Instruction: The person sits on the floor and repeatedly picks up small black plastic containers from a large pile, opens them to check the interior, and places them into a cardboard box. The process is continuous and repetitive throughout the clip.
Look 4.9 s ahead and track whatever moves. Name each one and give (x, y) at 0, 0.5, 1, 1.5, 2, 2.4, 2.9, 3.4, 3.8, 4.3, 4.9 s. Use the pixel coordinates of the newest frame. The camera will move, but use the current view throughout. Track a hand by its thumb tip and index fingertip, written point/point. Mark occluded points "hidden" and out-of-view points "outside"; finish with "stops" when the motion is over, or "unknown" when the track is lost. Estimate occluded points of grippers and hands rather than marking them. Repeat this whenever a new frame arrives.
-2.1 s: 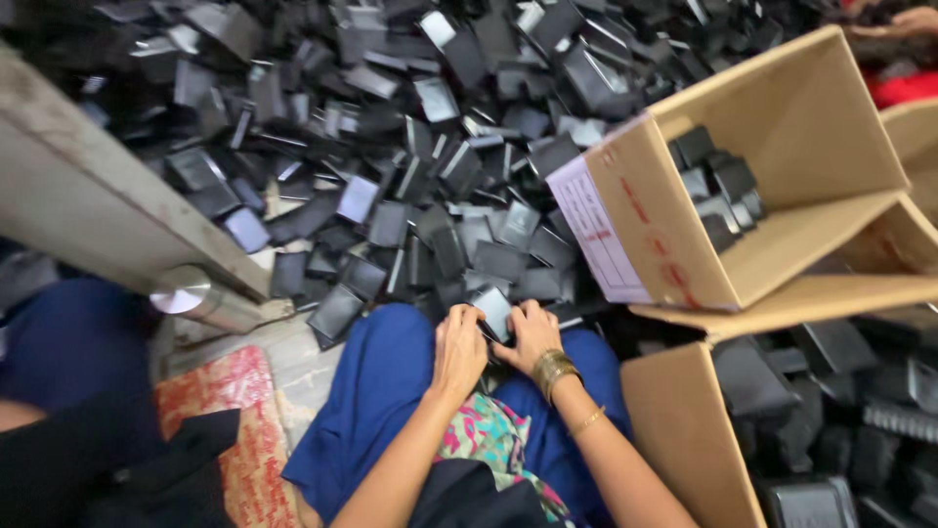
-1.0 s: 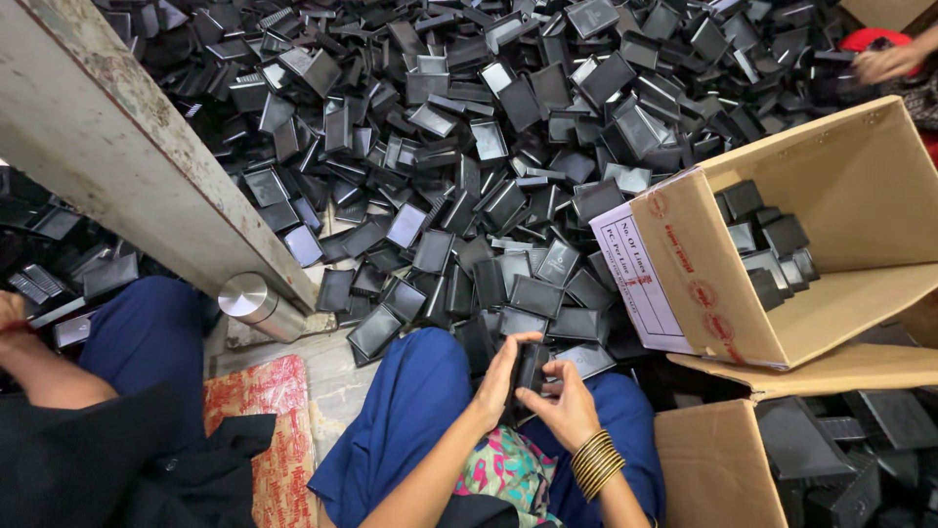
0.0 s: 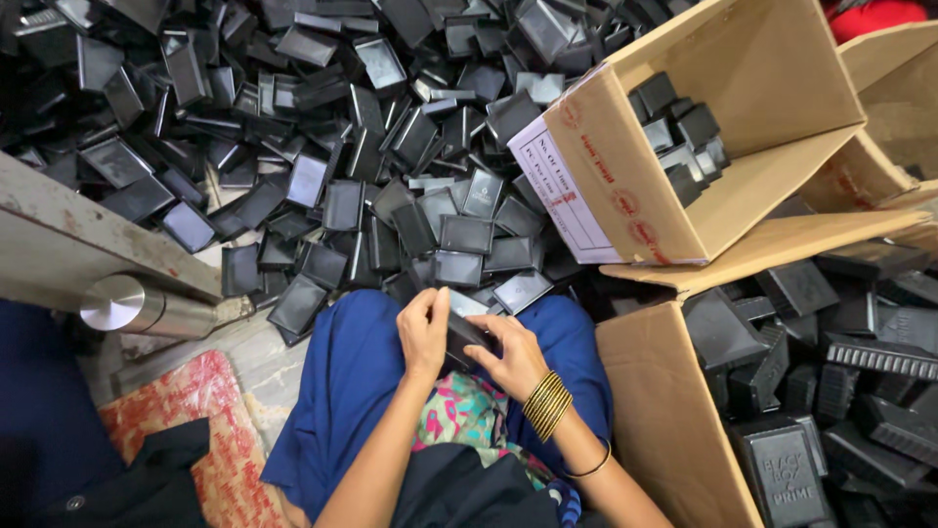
black plastic container: (469, 337) (509, 263) (724, 145) stops
black plastic container: hidden hidden hidden hidden hidden (444, 247) (399, 287) (408, 293) (433, 303) (457, 311) (447, 339)
black plastic container lid: hidden hidden hidden hidden hidden hidden (521, 280) (514, 300) (529, 318) (469, 308) hidden
left hand: (437, 289)/(442, 303) (380, 290)/(416, 285) (389, 273)/(408, 279) (419, 280)/(432, 286) (405, 282)/(422, 286) (401, 281)/(417, 284) (378, 271)/(397, 252) (373, 271)/(405, 250) (414, 277)/(439, 261) (434, 289)/(455, 272) (407, 288)/(428, 314)
right hand: (470, 350)/(471, 316) (508, 291)/(514, 268) (479, 145)/(478, 125) (459, 196)/(458, 189) (459, 168)/(466, 138) (450, 233)/(444, 215) (441, 276)/(440, 264) (528, 302)/(539, 282) (526, 349)/(543, 312) (455, 342)/(475, 289) (455, 359)/(461, 324)

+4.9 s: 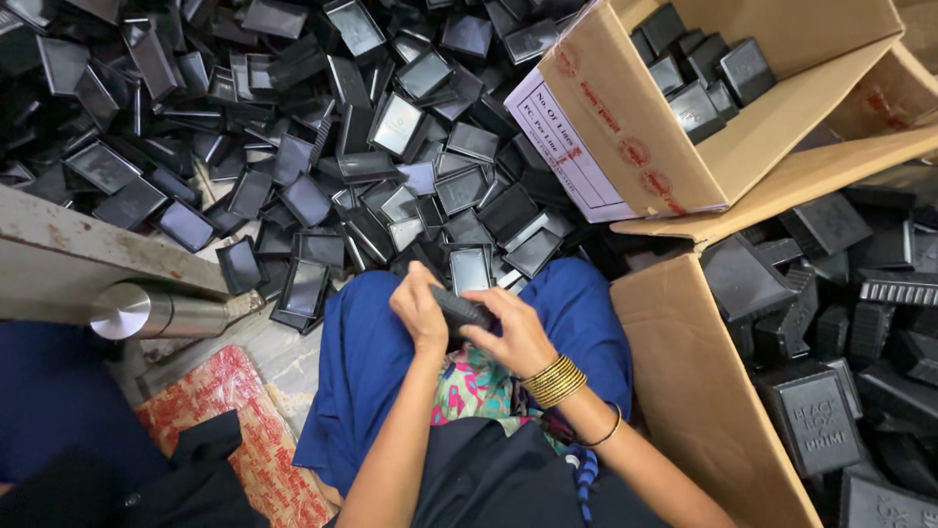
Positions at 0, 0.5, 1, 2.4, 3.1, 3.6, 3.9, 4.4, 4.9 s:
black plastic container: (460, 309) (522, 233) (735, 76) (735, 76) (735, 76) (735, 76) (735, 76) hidden hidden
black plastic container: hidden hidden hidden (450, 281) (482, 287) (483, 296) (476, 314) (778, 33) (750, 85)
black plastic container lid: hidden hidden (459, 186) (572, 305) (490, 288) hidden hidden hidden hidden
left hand: (411, 265)/(436, 288) (374, 278)/(420, 263) (357, 275)/(395, 261) (423, 258)/(448, 238) (458, 265)/(479, 247) (431, 265)/(454, 268) (419, 274)/(446, 297) (384, 250)/(393, 248) (369, 141)/(325, 118)
right hand: (467, 332)/(470, 296) (514, 265)/(520, 245) (456, 236)/(444, 216) (560, 322)/(585, 284) (477, 316)/(499, 256) (480, 322)/(488, 284) (468, 344)/(474, 318) (599, 206)/(622, 155) (525, 286)/(527, 266)

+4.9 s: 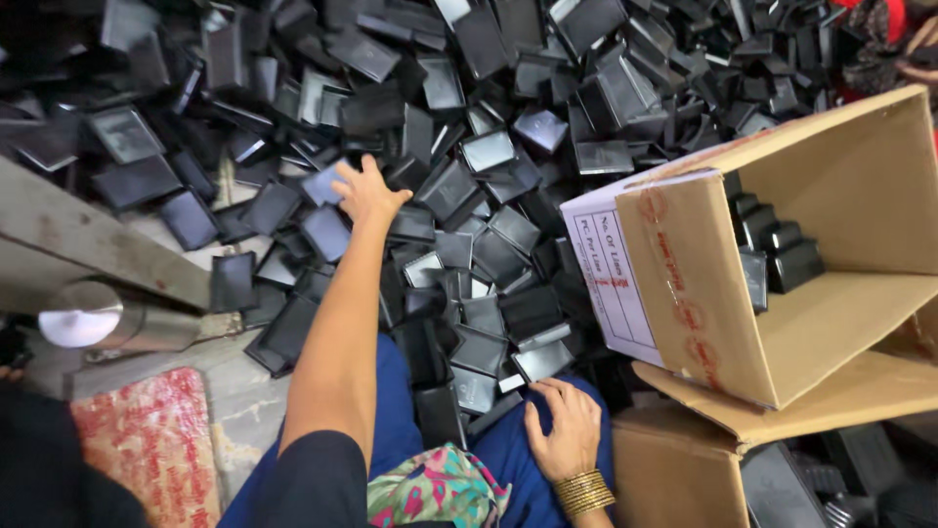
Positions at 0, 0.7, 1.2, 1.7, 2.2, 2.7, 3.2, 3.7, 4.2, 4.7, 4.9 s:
black plastic container: hidden (466, 336) (413, 404) (417, 399) (429, 376) (490, 444) (499, 453) (494, 458) (561, 389) (774, 322) (774, 322)
black plastic container lid: hidden hidden (480, 333) (510, 374) (552, 459) (508, 447) hidden hidden hidden hidden hidden
left hand: (407, 194)/(372, 158) (457, 353)/(447, 340) (375, 380)/(410, 350) (396, 367)/(422, 356) (404, 347)/(424, 317) (459, 405)/(485, 385) (482, 423)/(504, 395) (476, 409)/(484, 418) (383, 387)/(429, 377) (482, 431)/(484, 380) (465, 393)/(464, 349)
right hand: (528, 407)/(535, 385) (525, 415)/(531, 408) (473, 370)/(492, 338) (532, 367)/(528, 354) (515, 497)/(563, 442) (502, 496)/(538, 419) (502, 510)/(536, 434) (503, 505)/(516, 452) (566, 462)/(579, 430) (520, 391)/(497, 355) (528, 385)/(515, 349)

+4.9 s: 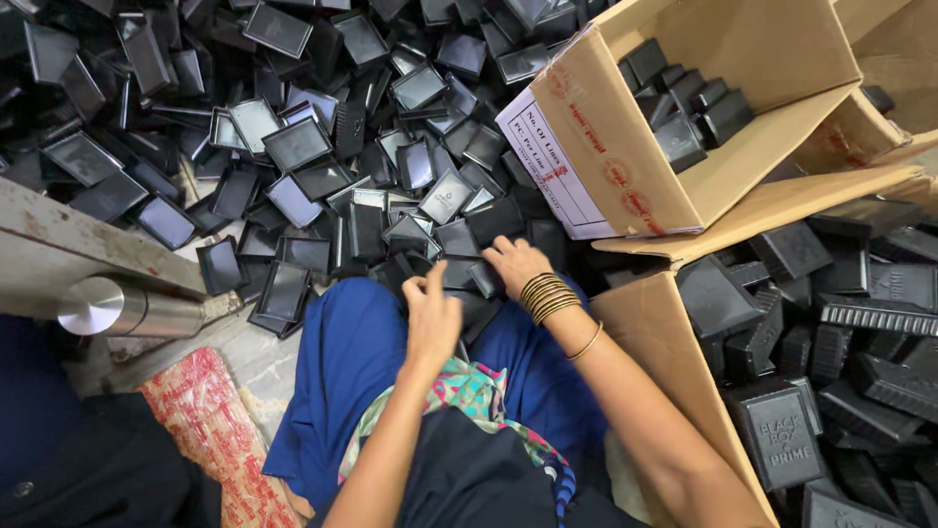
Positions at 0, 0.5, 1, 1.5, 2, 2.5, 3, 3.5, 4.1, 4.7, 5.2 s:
black plastic container: hidden (492, 376) (454, 320) (458, 305) (470, 303) (463, 334) (756, 91) (695, 85) stops
black plastic container lid: (485, 276) (527, 271) (529, 294) (487, 289) (477, 298) hidden hidden hidden hidden hidden hidden
black plastic container: hidden hidden hidden hidden hidden hidden hidden hidden (415, 188) (474, 328) (482, 334)
left hand: (448, 295)/(438, 258) (522, 374)/(484, 306) (471, 295)/(454, 294) (431, 282)/(454, 256) (432, 282)/(456, 257) (406, 280)/(429, 306) (400, 252)/(430, 265) (362, 125)/(308, 73) (428, 216)/(416, 164) (490, 330)/(487, 308) (464, 300)/(479, 288)
right hand: (509, 283)/(489, 255) (511, 291)/(540, 269) (525, 329)/(543, 284) (476, 323)/(501, 267) (465, 334)/(481, 276) (457, 362)/(466, 335) (553, 246)/(556, 211) (509, 283)/(511, 277) (508, 286)/(511, 283) (506, 304)/(494, 295) (480, 373)/(489, 322)

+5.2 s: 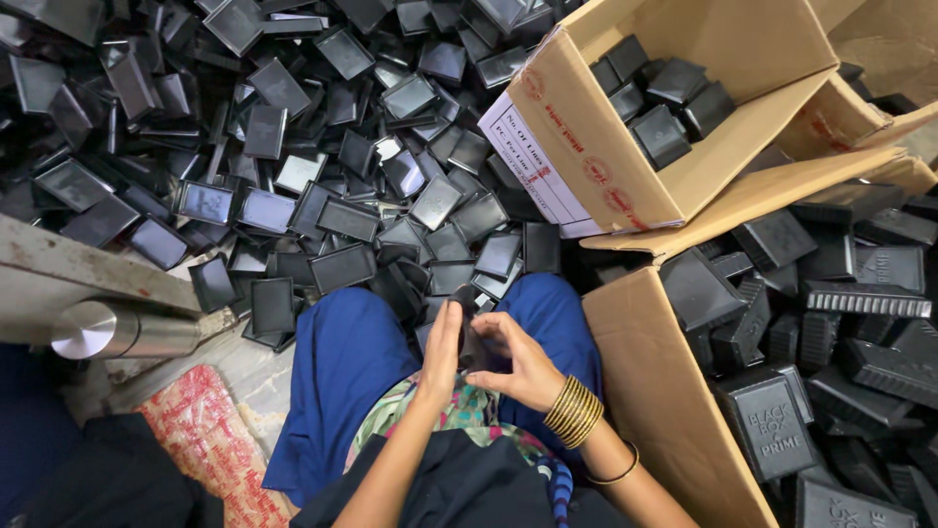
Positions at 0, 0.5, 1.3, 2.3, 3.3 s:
black plastic container: (472, 337) (470, 324) (458, 357) (660, 72) (660, 72)
left hand: (452, 304)/(469, 292) (448, 311)/(469, 289) (421, 294)/(432, 328) (349, 226)/(316, 207) (290, 381)/(318, 337)
right hand: (470, 377)/(477, 325) (464, 354)/(489, 290) (461, 379)/(464, 347) (496, 344)/(491, 329) (391, 292)/(388, 279)

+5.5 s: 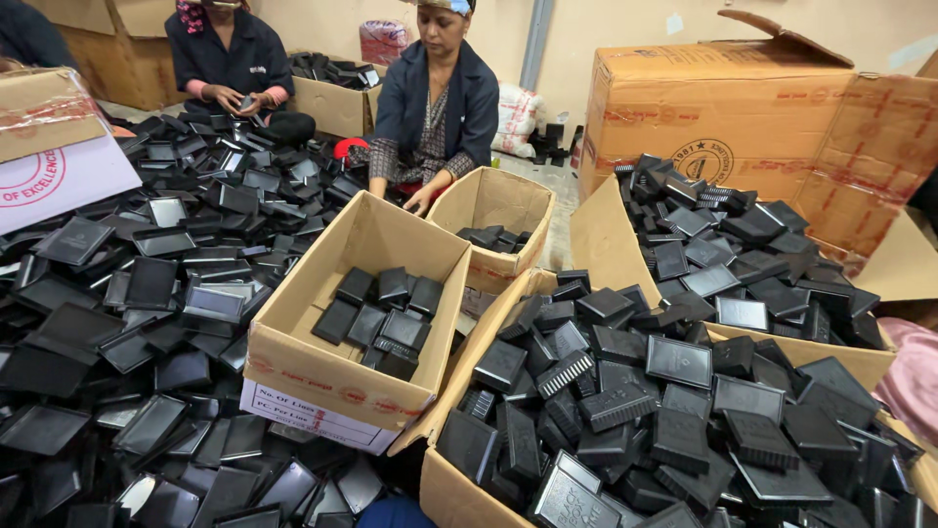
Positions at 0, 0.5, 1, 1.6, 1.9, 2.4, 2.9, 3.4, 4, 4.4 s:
black plastic container: hidden hidden (387, 353) (399, 293) stops
black plastic container: hidden hidden hidden hidden hidden outside outside outside outside (405, 298)

